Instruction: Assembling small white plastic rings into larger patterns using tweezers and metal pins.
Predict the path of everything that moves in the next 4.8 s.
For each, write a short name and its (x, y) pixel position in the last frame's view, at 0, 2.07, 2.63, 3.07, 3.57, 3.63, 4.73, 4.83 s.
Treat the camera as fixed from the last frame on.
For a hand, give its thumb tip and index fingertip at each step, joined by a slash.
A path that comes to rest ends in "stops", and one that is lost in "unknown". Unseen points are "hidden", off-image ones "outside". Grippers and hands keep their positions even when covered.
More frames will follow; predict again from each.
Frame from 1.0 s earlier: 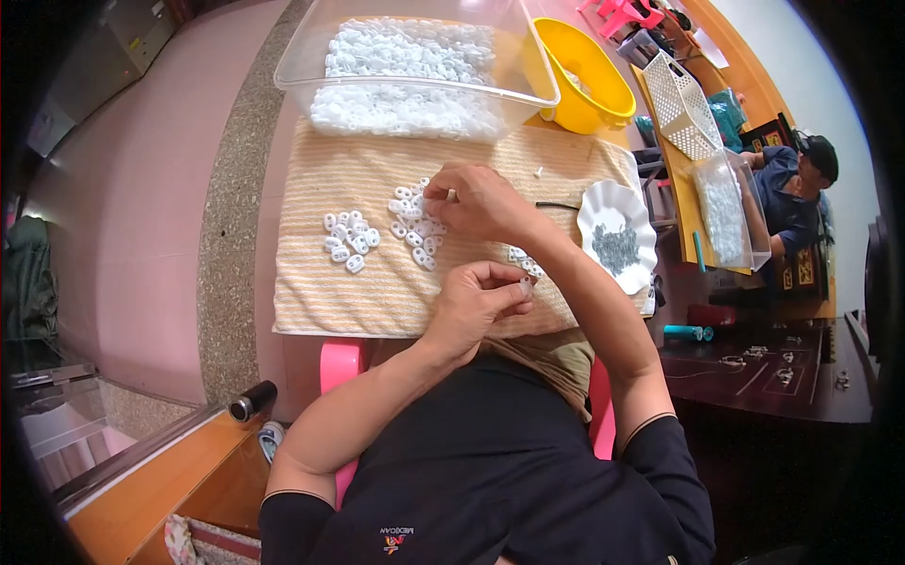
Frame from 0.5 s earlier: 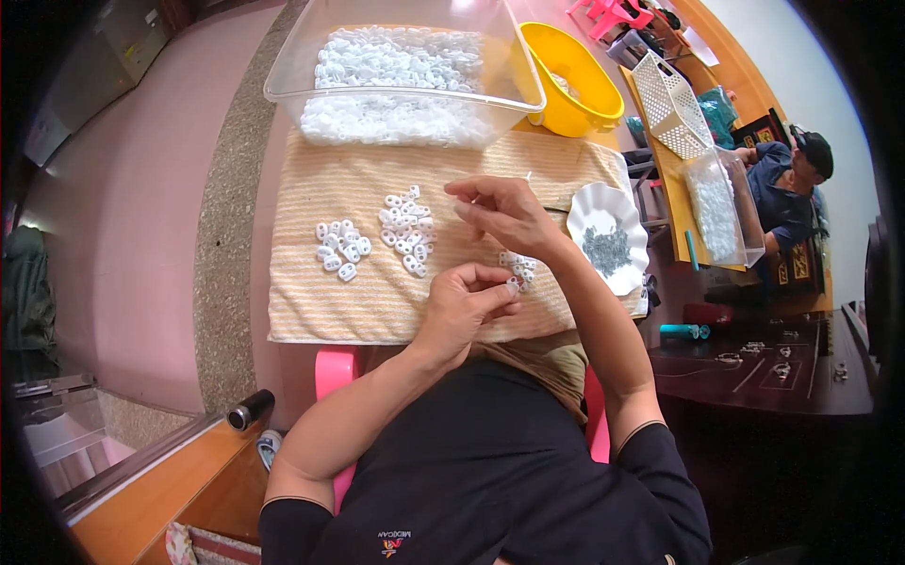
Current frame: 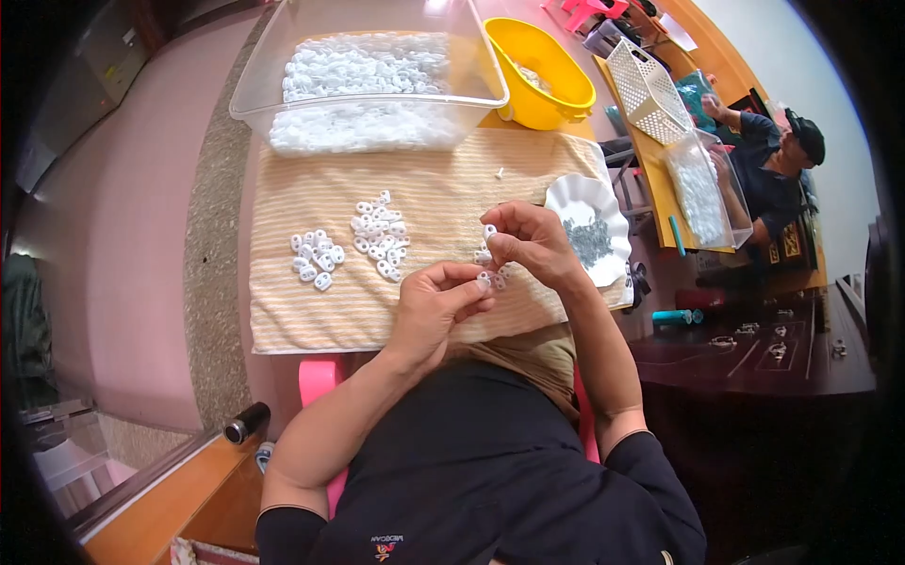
white oval plastic ring cap: (489, 232) (495, 268) (496, 268) (494, 270) hidden hidden (491, 276) (492, 276)
right hand: (491, 238)/(483, 225) (500, 276)/(489, 256) stops

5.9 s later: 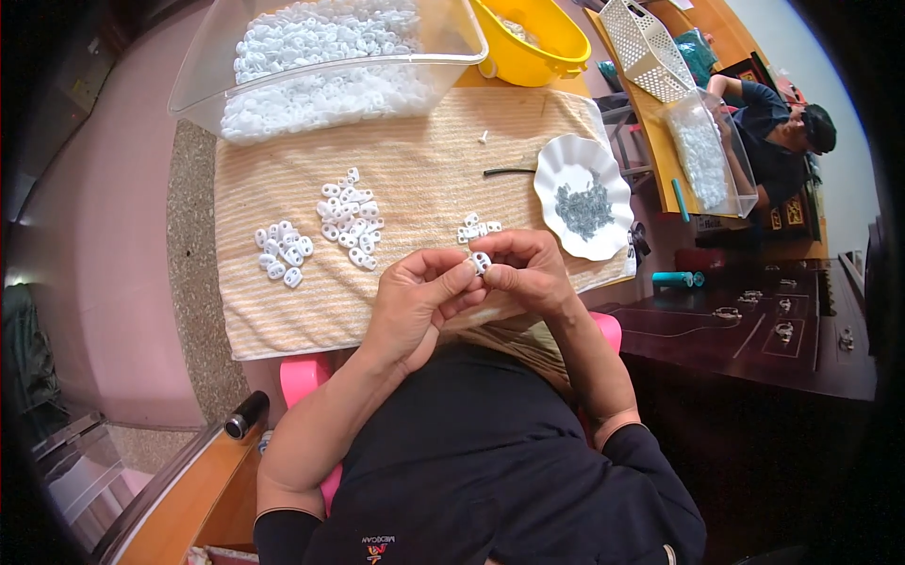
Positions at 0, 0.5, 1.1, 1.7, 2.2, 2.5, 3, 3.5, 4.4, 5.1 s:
white oval plastic ring: hidden hidden hidden hidden hidden hidden (375, 206) (380, 212) (400, 209) (400, 209)
small white plastic ring: hidden hidden hidden hidden hidden hidden hidden hidden (353, 178) (427, 209)
left hand: (463, 266)/(464, 258) (462, 269)/(463, 261) (471, 271)/(464, 274) (473, 272)/(469, 275) (471, 266)/(470, 270) (474, 267)/(473, 269) (495, 285)/(493, 286) (491, 280)/(488, 283) (482, 272)/(479, 274) (425, 235)/(436, 235)
right hand: (489, 274)/(471, 247) (486, 277)/(470, 251) (489, 282)/(474, 252) (490, 286)/(483, 263) (573, 80)/(567, 71) (532, 90)/(530, 75) (398, 208)/(391, 193) (391, 216)/(391, 202) (372, 178)/(362, 170) (434, 211)/(434, 205)

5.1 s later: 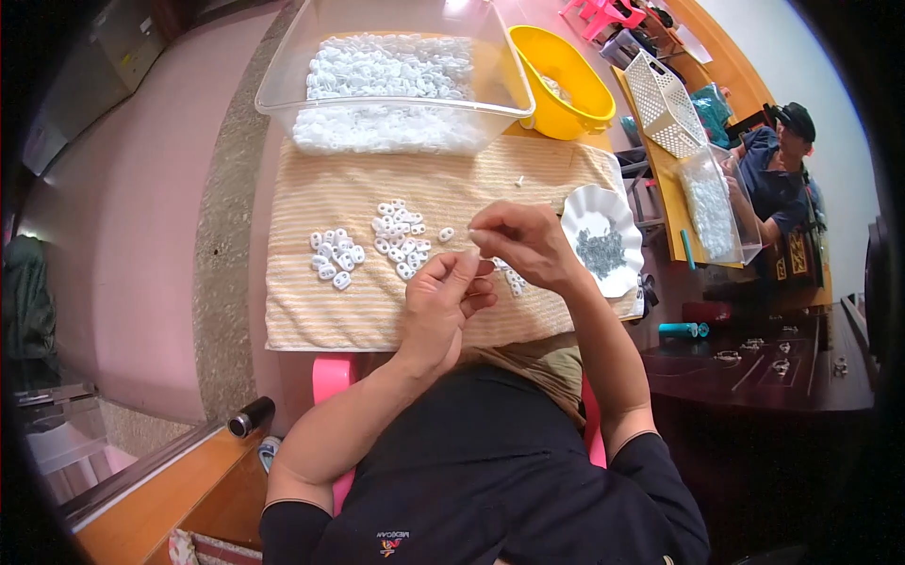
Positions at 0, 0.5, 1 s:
small white plastic ring: (471, 236) (497, 270) (491, 273)
left hand: (469, 257)/(477, 259) (489, 274)/(490, 271) (489, 277)/(489, 267)
right hand: (477, 238)/(477, 233) (508, 277)/(496, 268) (544, 258)/(542, 245)

